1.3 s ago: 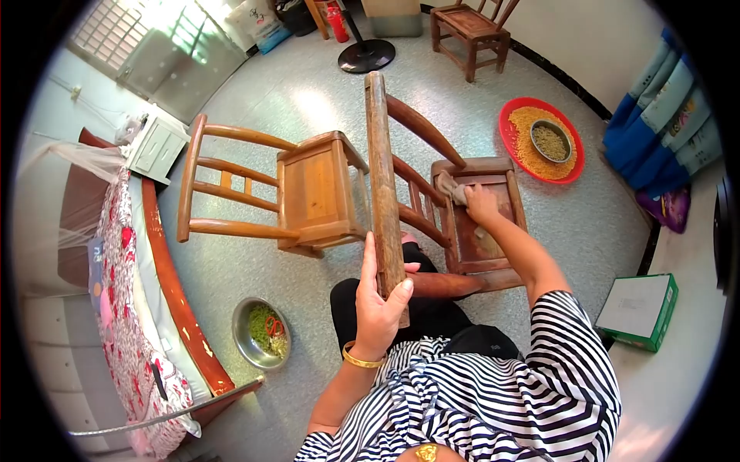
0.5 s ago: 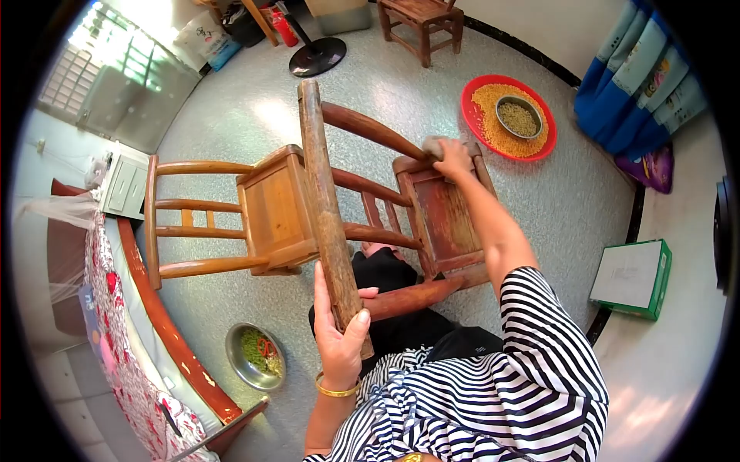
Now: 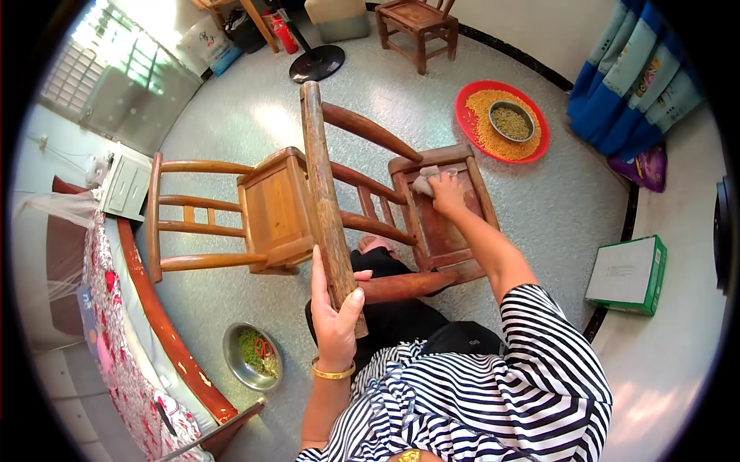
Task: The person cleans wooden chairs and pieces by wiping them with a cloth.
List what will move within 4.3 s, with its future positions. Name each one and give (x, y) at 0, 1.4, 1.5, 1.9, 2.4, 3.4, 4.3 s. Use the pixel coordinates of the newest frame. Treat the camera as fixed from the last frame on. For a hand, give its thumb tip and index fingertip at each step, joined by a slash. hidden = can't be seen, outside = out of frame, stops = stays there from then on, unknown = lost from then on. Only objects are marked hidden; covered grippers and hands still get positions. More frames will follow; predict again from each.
grey-brown wiping cloth: (425, 181) (440, 207) (451, 220) (459, 158) (458, 155) (488, 247) (477, 255)
right hand: (438, 199)/(431, 180) (453, 223)/(444, 208) (462, 232)/(453, 218) (464, 167)/(461, 148) (460, 177)/(462, 153) (492, 269)/(495, 252) (476, 282)/(479, 264)

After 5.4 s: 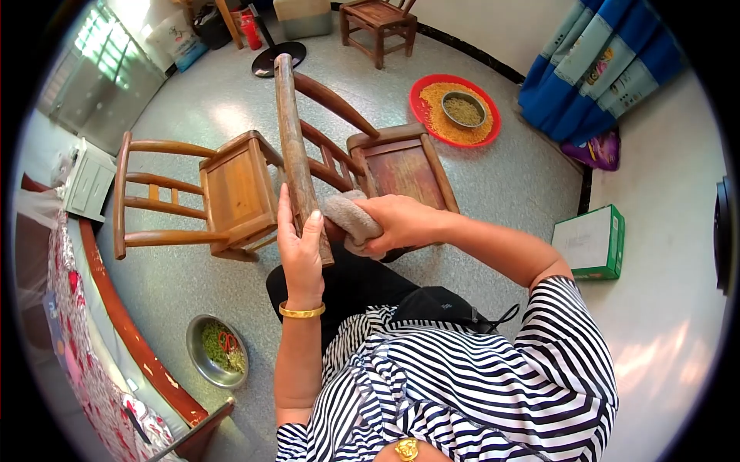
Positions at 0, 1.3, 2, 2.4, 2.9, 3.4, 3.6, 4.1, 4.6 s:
grey-brown wiping cloth: (351, 222) (379, 219) (280, 189) (266, 108) (282, 61) (278, 73) (281, 104) (262, 206) (286, 250)
left hand: (314, 212)/(290, 185) (300, 208)/(289, 183) (293, 214)/(297, 195) (297, 212)/(297, 187) (298, 213)/(297, 189) (299, 217)/(299, 193) (300, 220)/(299, 195) (289, 229)/(298, 208) (285, 233)/(297, 209)
right hand: (367, 247)/(356, 217) (388, 254)/(382, 218) (297, 217)/(287, 186) (275, 127)/(275, 109) (257, 76)/(262, 64) (257, 110)/(261, 102) (256, 138)/(261, 129) (276, 220)/(274, 199) (307, 268)/(291, 245)

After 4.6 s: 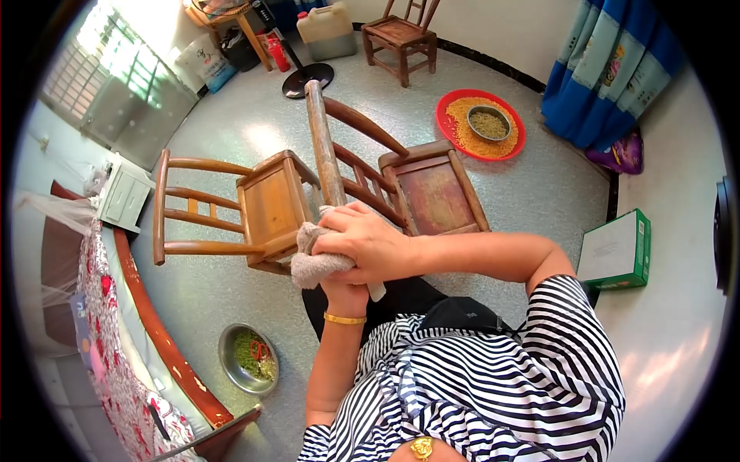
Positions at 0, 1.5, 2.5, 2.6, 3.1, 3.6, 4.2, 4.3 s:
grey-brown wiping cloth: (318, 258) (340, 97) (417, 202) (428, 205) (433, 142) (415, 157) (408, 186) (389, 148)
left hand: (317, 243)/(328, 222) (356, 191)/(329, 147) (358, 190)/(329, 147) (360, 189)/(331, 147) (363, 187)/(339, 152) (364, 185)/(340, 154) (361, 178)/(326, 141) unknown
right hand: (337, 275)/(322, 253) (339, 91)/(348, 91) (411, 208)/(416, 206) (421, 197)/(426, 199) (430, 155)/(431, 140) (420, 176)/(415, 157) (415, 195)/(408, 184) (396, 161)/(391, 143)

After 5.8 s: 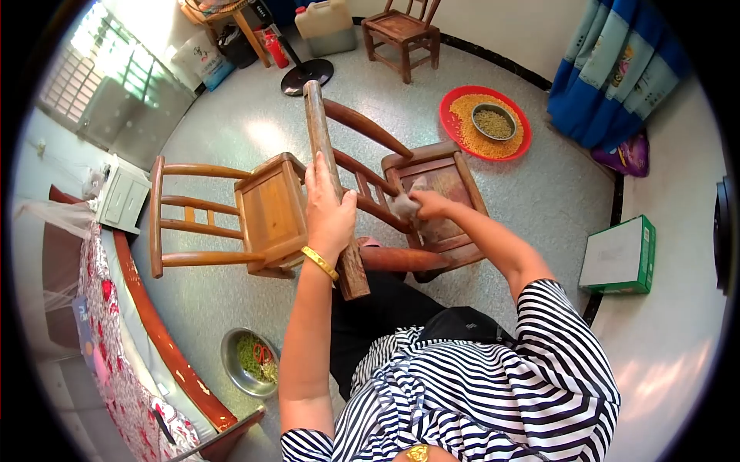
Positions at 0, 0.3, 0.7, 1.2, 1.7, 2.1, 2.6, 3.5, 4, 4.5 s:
grey-brown wiping cloth: (408, 204) (349, 157) (354, 158) (386, 170) (399, 196) (401, 213) (403, 177) (395, 202) (355, 167) (381, 195)
right hand: (418, 213)/(409, 199) (360, 166)/(344, 137) (358, 166)/(346, 144) (389, 182)/(378, 171) (406, 206)/(404, 191) (414, 230)/(410, 212) (406, 186)/(396, 171) (400, 208)/(395, 204) (362, 183)/(360, 163) (381, 202)/(371, 196)

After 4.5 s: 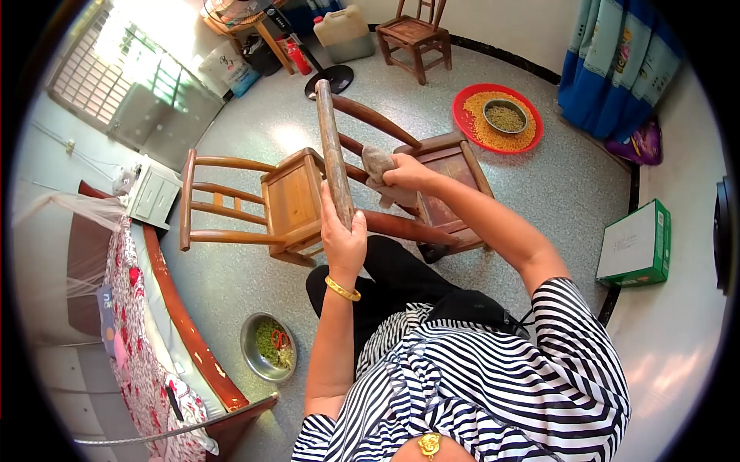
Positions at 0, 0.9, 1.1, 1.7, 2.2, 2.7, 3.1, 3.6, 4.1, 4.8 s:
grey-brown wiping cloth: (383, 173) (393, 194) (400, 198) (404, 155) (382, 153) (408, 186) (409, 156) (338, 104) (414, 144) (429, 194)
left hand: (356, 211)/(323, 182) (357, 221)/(330, 190) (357, 222)/(331, 191) (359, 222)/(336, 190) (357, 225)/(335, 191) (360, 223)/(340, 192) (358, 224)/(341, 191) (358, 223)/(340, 191) (356, 225)/(332, 191) (355, 225)/(330, 191)
right hand: (383, 179)/(375, 174) (402, 207)/(398, 201) (407, 214)/(404, 202) (402, 166)/(397, 149) (381, 161)/(378, 152) (419, 204)/(418, 192) (410, 165)/(407, 156) (344, 121)/(344, 94) (417, 157)/(420, 136) (436, 192)/(432, 181)

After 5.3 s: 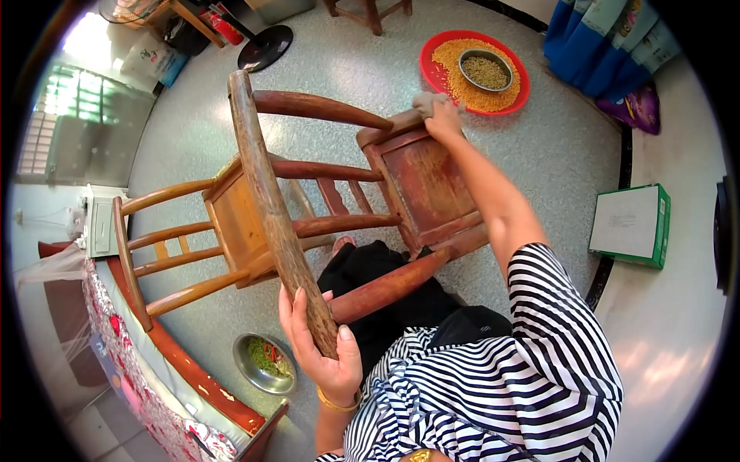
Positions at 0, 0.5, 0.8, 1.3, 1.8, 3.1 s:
grey-brown wiping cloth: (429, 104) (400, 140) (408, 179) (440, 133) (437, 101) (495, 205)
left hand: (341, 327)/(298, 291) (338, 322)/(300, 286) (336, 320)/(300, 282) (341, 319)/(307, 284) (344, 324)/(317, 288) (341, 313)/(317, 280)
right hand: (429, 119)/(432, 100) (411, 154)/(397, 138) (420, 192)/(409, 177) (445, 148)/(444, 129) (430, 110)/(441, 93) (494, 216)/(497, 206)

